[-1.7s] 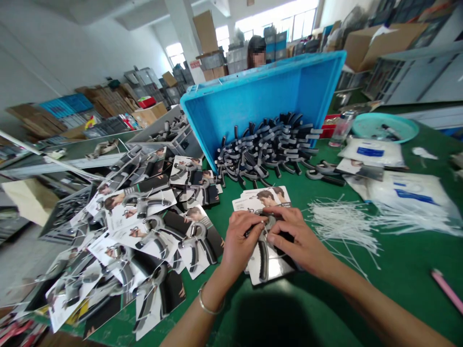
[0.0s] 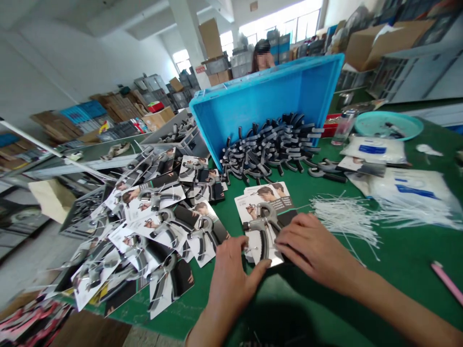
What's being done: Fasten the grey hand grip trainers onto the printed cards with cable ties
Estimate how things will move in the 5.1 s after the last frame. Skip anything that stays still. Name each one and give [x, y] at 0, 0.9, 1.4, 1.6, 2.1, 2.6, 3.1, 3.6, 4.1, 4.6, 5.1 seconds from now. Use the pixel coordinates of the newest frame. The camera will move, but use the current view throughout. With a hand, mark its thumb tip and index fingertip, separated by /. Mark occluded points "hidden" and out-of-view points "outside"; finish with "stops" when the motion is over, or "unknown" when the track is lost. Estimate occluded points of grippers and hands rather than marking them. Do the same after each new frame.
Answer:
grey hand grip trainer: [269, 227] [274, 227] [274, 227] [274, 227] [274, 227] [275, 227] [272, 226] [271, 223] [136, 163] [145, 163] [145, 163]
printed backing card: [265, 231] [268, 229] [268, 229] [268, 229] [268, 229] [268, 229] [266, 228] [267, 222] [134, 163] [138, 162] [138, 162]
printed backing card: hidden hidden hidden hidden hidden hidden hidden hidden [272, 219] [269, 218] [253, 223]
white cable tie: [260, 250] [266, 241] [266, 243] [266, 242] [265, 243] [265, 245] [261, 242] [260, 242] hidden hidden hidden
left hand: [265, 260]/[251, 241] [258, 243]/[261, 240] [261, 245]/[264, 243] [260, 244]/[262, 243] [260, 245]/[263, 244] [263, 248]/[266, 246] [255, 242]/[260, 250] [260, 246]/[258, 231] [151, 165]/[148, 165] [250, 222]/[247, 212] [237, 232]/[235, 224]
right hand: [280, 245]/[275, 245] [273, 244]/[273, 246] [271, 243]/[272, 248] [271, 243]/[272, 248] [270, 243]/[272, 249] [270, 245]/[271, 250] [266, 242]/[270, 246] [282, 244]/[279, 249] [346, 250]/[344, 252] [330, 236]/[333, 242] [323, 228]/[325, 235]

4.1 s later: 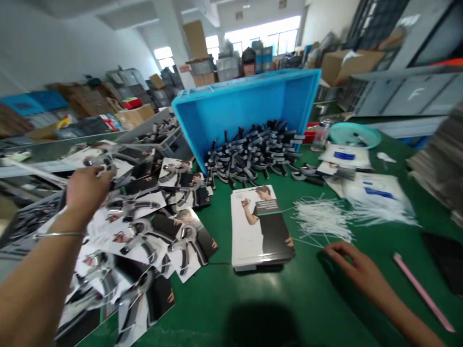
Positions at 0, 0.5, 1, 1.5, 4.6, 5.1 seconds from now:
grey hand grip trainer: [106, 166] [116, 165] stops
printed backing card: [260, 224] [257, 224] [241, 230] [239, 235] [230, 237] [230, 237]
white cable tie: hidden [300, 236] [306, 242] [238, 182] [223, 228] [224, 227]
left hand: [123, 168]/[121, 168] [238, 230]/[235, 218] [225, 242]/[223, 232] [211, 248]/[211, 237] unknown
right hand: [330, 252]/[328, 254] [315, 239]/[318, 244] [311, 233]/[312, 239] [231, 204]/[236, 206] [232, 226]/[222, 229] [233, 228]/[222, 229]

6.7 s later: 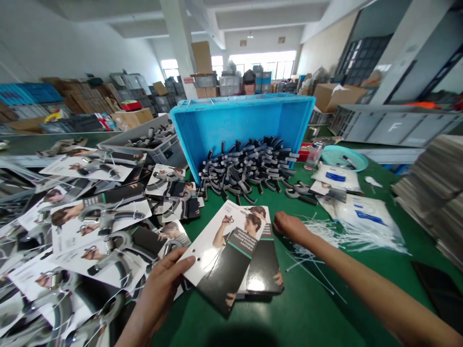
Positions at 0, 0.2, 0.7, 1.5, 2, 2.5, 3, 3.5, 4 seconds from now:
printed backing card: [223, 255] [243, 259] [225, 266] [228, 277] [221, 278] [222, 283] [225, 285] stops
white cable tie: hidden [297, 207] [235, 239] [248, 214] [225, 239] [216, 249] [207, 266] stops
left hand: [198, 256]/[200, 247] [207, 251]/[209, 245] [240, 260]/[245, 262] [200, 254]/[205, 252] [195, 254]/[204, 247] [196, 264]/[199, 254] [195, 302]/[203, 294] [205, 272]/[207, 259] [202, 280]/[206, 270]
right hand: [278, 221]/[279, 222] [297, 192]/[294, 192] [236, 230]/[234, 226] [237, 217]/[236, 212] [217, 240]/[210, 235] [210, 252]/[205, 251] [204, 263]/[200, 262] stops

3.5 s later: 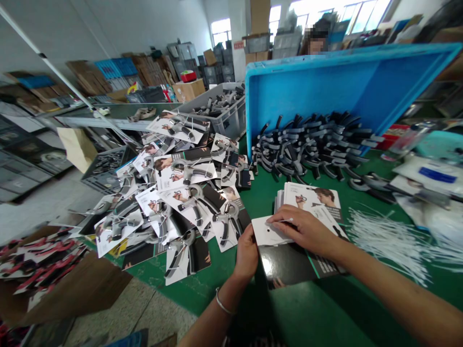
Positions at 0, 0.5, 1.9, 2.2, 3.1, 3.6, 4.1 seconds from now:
printed backing card: [293, 249] [295, 250] [294, 251] [296, 223] [321, 230] [315, 234] [316, 235]
grey hand grip trainer: [373, 187] [373, 187] [373, 187] [373, 187] [329, 208] [317, 232] [316, 232]
white cable tie: [277, 229] [278, 230] [271, 224] [274, 232] [301, 241] [294, 244] [291, 243]
left hand: [268, 233]/[270, 224] [265, 239]/[268, 232] [266, 221]/[263, 214] [284, 236]/[276, 228] [297, 208]/[293, 186] [285, 216]/[291, 210] [313, 205]/[312, 210]
right hand: [275, 224]/[269, 224] [277, 223]/[271, 223] [307, 211]/[301, 210] [365, 192]/[359, 190] [363, 204]/[345, 216] [351, 228]/[349, 233] [347, 258]/[320, 243]

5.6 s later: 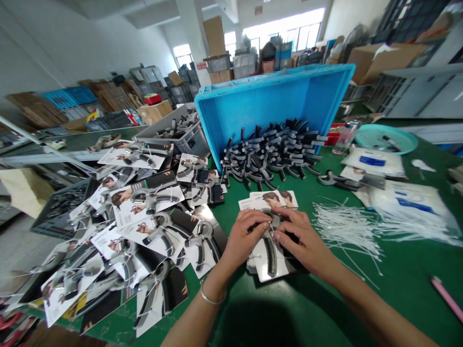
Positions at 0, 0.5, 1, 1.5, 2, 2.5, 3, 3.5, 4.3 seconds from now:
white cable tie: hidden hidden hidden hidden [261, 258] [259, 259] [273, 256] [273, 256] [278, 260]
left hand: [270, 224]/[275, 221] [271, 224]/[276, 222] [268, 220]/[269, 224] [280, 243]/[282, 246] [265, 270]/[253, 250] [252, 263]/[259, 255] [268, 259]/[269, 258] [271, 259]/[271, 260] [277, 262]/[285, 263]
right hand: [276, 232]/[276, 240] [277, 233]/[277, 240] [277, 225]/[272, 227] [280, 224]/[272, 217] [284, 262]/[278, 258] [272, 260]/[270, 263] [279, 254]/[280, 258] [280, 257]/[280, 260] [282, 259]/[283, 261]

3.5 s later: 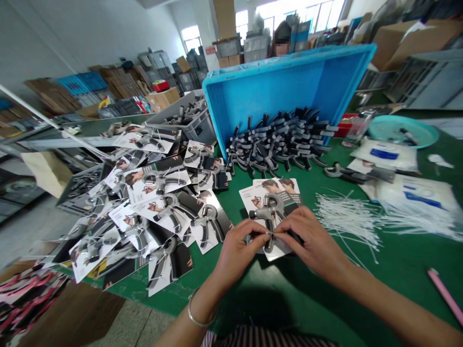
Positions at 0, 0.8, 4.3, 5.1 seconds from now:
printed backing card: [269, 222] [270, 222] [129, 259] [129, 259]
grey hand grip trainer: [276, 217] [276, 218] [129, 255] [129, 255]
white cable tie: hidden hidden [328, 236] [325, 268]
left hand: [269, 236]/[269, 237] [274, 238]/[281, 240] [243, 205]/[246, 201] [303, 271]/[321, 259]

